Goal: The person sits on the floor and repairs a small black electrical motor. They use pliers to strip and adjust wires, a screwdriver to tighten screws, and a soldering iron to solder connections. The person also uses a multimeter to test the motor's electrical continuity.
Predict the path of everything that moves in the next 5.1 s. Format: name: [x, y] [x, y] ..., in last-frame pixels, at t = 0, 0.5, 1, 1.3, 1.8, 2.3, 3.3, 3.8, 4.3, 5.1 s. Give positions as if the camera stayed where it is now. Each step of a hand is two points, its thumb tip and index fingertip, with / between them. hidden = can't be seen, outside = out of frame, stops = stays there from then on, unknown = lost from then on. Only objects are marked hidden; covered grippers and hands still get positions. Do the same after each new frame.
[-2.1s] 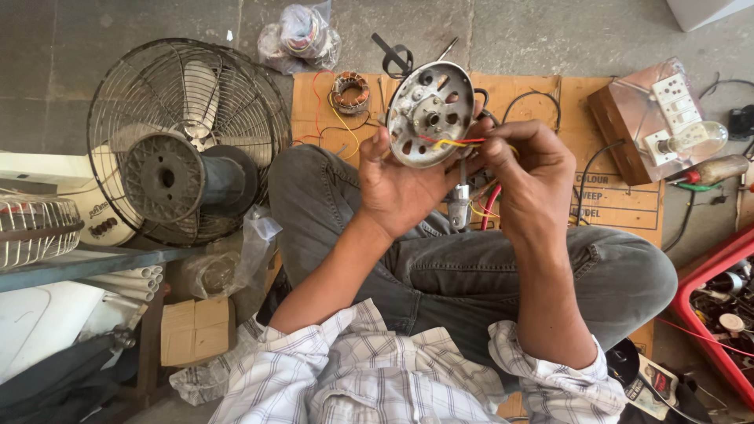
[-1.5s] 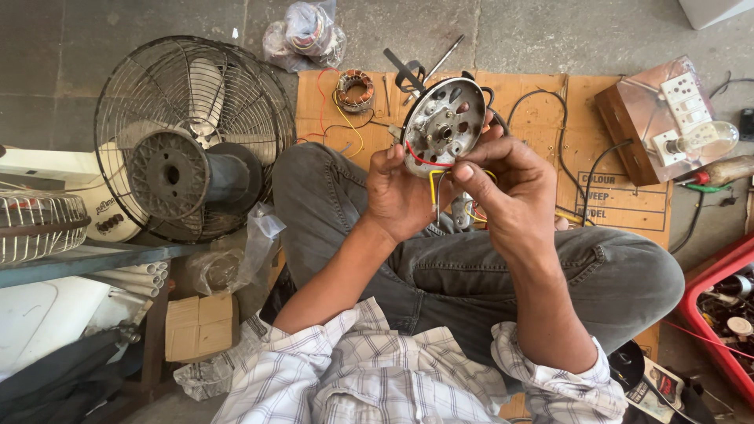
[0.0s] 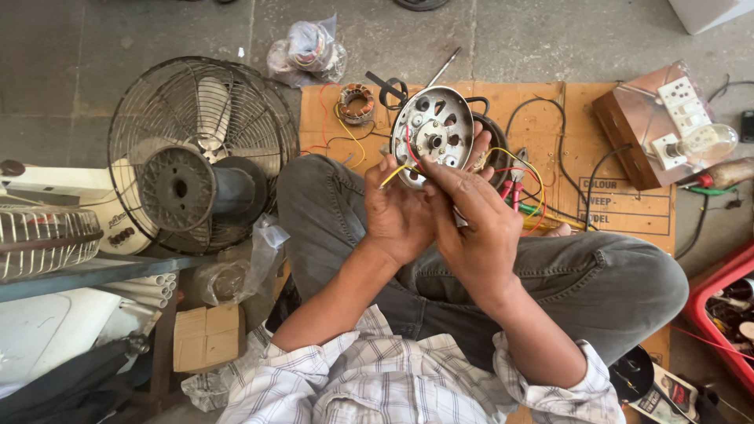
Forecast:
black motor end cover with white gearbox: [434, 135] [438, 144] [455, 156] [455, 163] [452, 158] [445, 166] [441, 157] [441, 165] [448, 160] [418, 164]
red, yellow and black motor wires: [406, 165] [410, 174] [430, 165] [437, 159] [413, 183] [441, 178] [417, 194] [428, 178] [431, 174] [421, 194]
left hand: [386, 158]/[456, 120] [393, 174]/[461, 135] [404, 183]/[445, 165] [408, 185]/[452, 162] [397, 183]/[441, 172] [404, 190]/[439, 168] [400, 181]/[465, 152] [395, 196]/[437, 180] [407, 189]/[441, 178] [435, 207]/[390, 134]
right hand: [434, 186]/[433, 160] [431, 189]/[430, 167] [454, 175]/[462, 158] [467, 170]/[471, 155] [437, 192]/[434, 171] [454, 179]/[476, 186] [429, 214]/[434, 219] [445, 187]/[457, 179] [438, 183]/[447, 167] [439, 196]/[435, 184]

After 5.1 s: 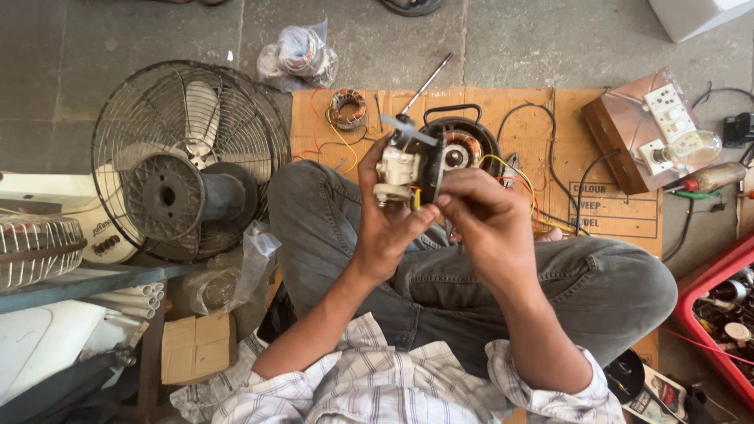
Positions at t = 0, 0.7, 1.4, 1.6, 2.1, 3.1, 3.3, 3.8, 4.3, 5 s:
black motor end cover with white gearbox: [415, 167] [409, 164] [403, 165] [397, 164] [430, 147] [425, 151] [427, 151] [408, 137] [452, 154] [432, 156]
red, yellow and black motor wires: [417, 198] [431, 211] [462, 239] [399, 266] [389, 277] [452, 221] [450, 220] [441, 194] [469, 197] [443, 208]
left hand: [432, 211]/[386, 138] [441, 194]/[379, 139] [437, 209]/[349, 142] [437, 206]/[352, 132] [461, 185]/[393, 113] [446, 189]/[394, 113] [450, 190]/[399, 114] [437, 161]/[386, 111] [479, 189]/[415, 111] [456, 200]/[403, 122]
right hand: [436, 200]/[431, 188] [437, 199]/[429, 183] [449, 224]/[449, 230] outside [414, 385]/[398, 372] [490, 179]/[486, 148] [491, 171]/[491, 146] [478, 197]/[457, 172] [468, 178]/[471, 170] [495, 172]/[482, 172]

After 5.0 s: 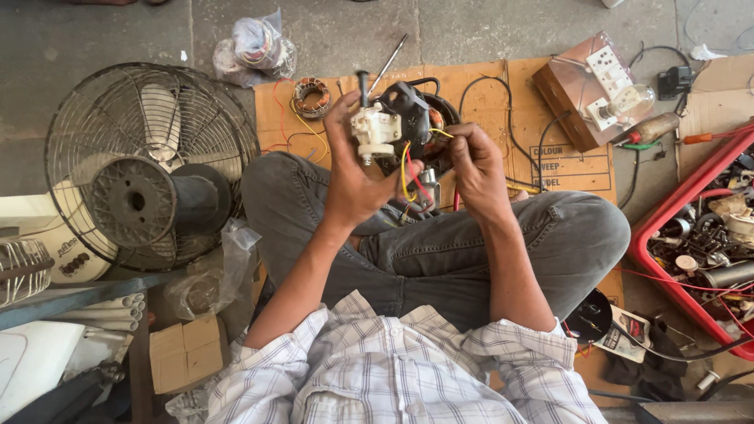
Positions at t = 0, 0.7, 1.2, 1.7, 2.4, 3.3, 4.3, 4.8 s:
black motor end cover with white gearbox: [391, 124] [404, 135] [403, 119] [397, 119] [413, 119] [419, 121] [422, 118] [415, 119]
red, yellow and black motor wires: [409, 177] [406, 187] [402, 166] [395, 164] [400, 160] [408, 167] [413, 156] [408, 164]
left hand: [418, 164]/[359, 94] [421, 179]/[381, 104] [430, 153]/[366, 90] [424, 148]/[362, 90] [438, 148]/[379, 81] [440, 161]/[396, 77] [402, 145]/[374, 77] [385, 124]/[392, 101]
right hand: [454, 139]/[442, 140] [442, 160]/[431, 152] [442, 149]/[449, 113] [433, 150]/[432, 133] [442, 139]/[450, 115] [443, 142]/[444, 131] [443, 145]/[470, 100] [435, 152]/[457, 108]

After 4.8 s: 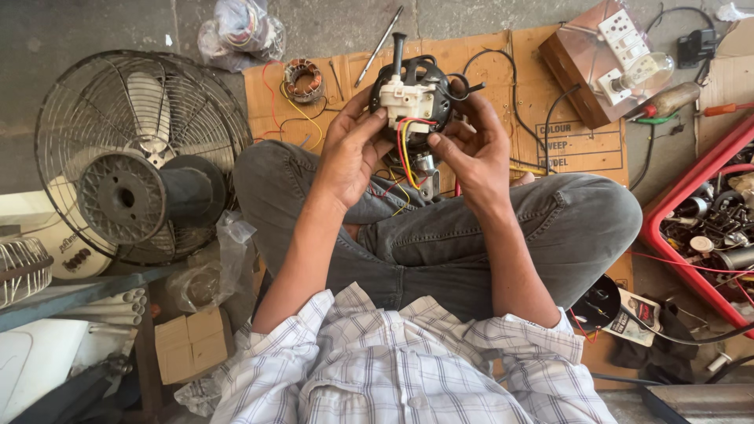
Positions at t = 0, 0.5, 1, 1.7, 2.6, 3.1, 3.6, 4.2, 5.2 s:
black motor body with handle: [418, 115] [418, 115] [418, 115] [418, 115] [418, 115] [418, 115] [418, 115] [418, 115] [384, 103]
red, yellow and black motor wires: [405, 153] [414, 157] [407, 154] [410, 152] [408, 153] [409, 143] [444, 155] [415, 168] [424, 197]
left hand: [379, 111]/[386, 85] [386, 119]/[388, 96] [398, 133]/[375, 88] [434, 149]/[396, 74] [430, 161]/[395, 83] [442, 159]/[397, 79] [441, 147]/[392, 82] [439, 152]/[397, 89] [406, 164]/[357, 86]
right hand: [433, 140]/[456, 90] [439, 141]/[460, 89] [446, 131]/[461, 103] [432, 136]/[458, 91] [435, 138]/[446, 121] [436, 136]/[442, 122] [446, 129]/[447, 121] [389, 221]/[383, 212] [440, 133]/[452, 101]

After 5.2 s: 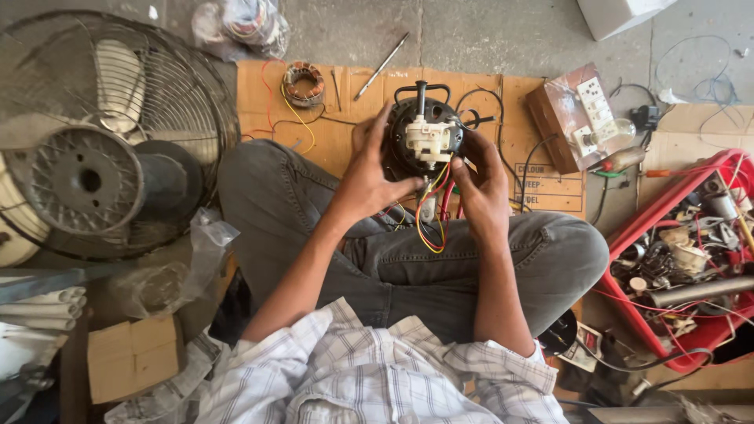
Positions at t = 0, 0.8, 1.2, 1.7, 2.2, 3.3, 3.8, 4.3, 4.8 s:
black motor end cover with white gearbox: [429, 134] [424, 135] [440, 138] [462, 136] [409, 142] [377, 130] [392, 135] [396, 138] [391, 129]
black motor body with handle: [422, 127] [404, 132] [421, 132] [434, 122] [392, 114] [392, 113] stops
red, yellow and black motor wires: [432, 218] [429, 213] [433, 225] [456, 219] [392, 212] [363, 203] [382, 207] [385, 210] [410, 168]
red-handled pliers: [449, 198] hidden hidden hidden hidden hidden [469, 130] [414, 70] [307, 202]
left hand: [419, 184]/[383, 104] [402, 176]/[376, 107] [395, 173]/[384, 108] [411, 161]/[416, 84] [383, 140]/[398, 94] [344, 113]/[379, 112] [354, 125]/[382, 94] [365, 130]/[387, 99] [354, 123]/[375, 101]
right hand: [454, 160]/[467, 132] [428, 178]/[451, 126] [442, 180]/[462, 142] [463, 183]/[494, 145] [437, 185]/[482, 117] [464, 189]/[467, 165] [424, 163]/[459, 118] [382, 117]/[393, 55] [322, 196]/[310, 183]

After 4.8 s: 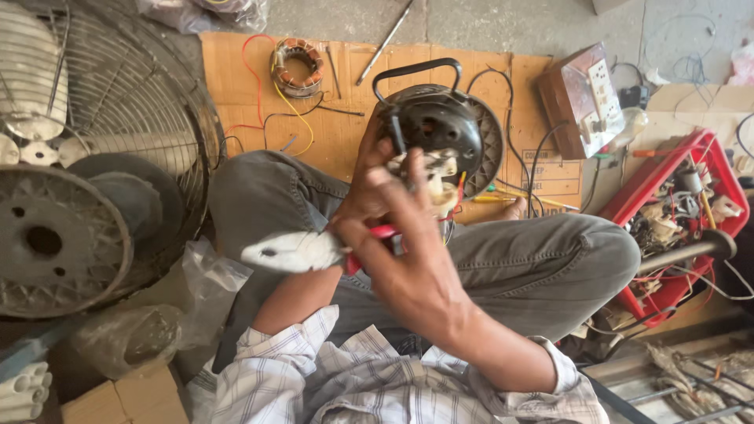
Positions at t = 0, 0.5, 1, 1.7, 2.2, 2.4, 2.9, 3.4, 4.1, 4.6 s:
black motor end cover with white gearbox: [431, 147] [425, 166] [357, 182] [371, 176] [420, 173] [423, 165] [428, 178] [434, 172] [392, 190] [456, 170]
black motor body with handle: [432, 126] [434, 142] [414, 168] [425, 162] [447, 156] [447, 150] [443, 157] [443, 147] [433, 159] [438, 130]
red, yellow and black motor wires: [456, 198] [425, 250] [357, 244] [364, 239] [383, 250] [385, 245] [384, 252] [397, 250] [400, 247] [436, 232]
red-handled pliers: [336, 247] [558, 209] [577, 223] [548, 221] [517, 160] [547, 147] [528, 170] [498, 196] [520, 285] [543, 214]
left hand: [390, 141]/[403, 103] [385, 155]/[419, 116] [335, 137]/[429, 120] [365, 132]/[434, 126] [386, 143]/[428, 155] [383, 134]/[425, 141] [392, 142]/[434, 136] [398, 142]/[425, 122] [361, 156]/[383, 126] [430, 186]/[396, 105]
right hand: [366, 248]/[356, 237] [518, 254]/[594, 178] [524, 248]/[606, 203] [531, 260]/[561, 192] [547, 212]/[505, 125] [555, 205]/[529, 116] [525, 218]/[529, 127] [488, 237]/[520, 169] [487, 251]/[499, 265] [491, 237]/[559, 202]

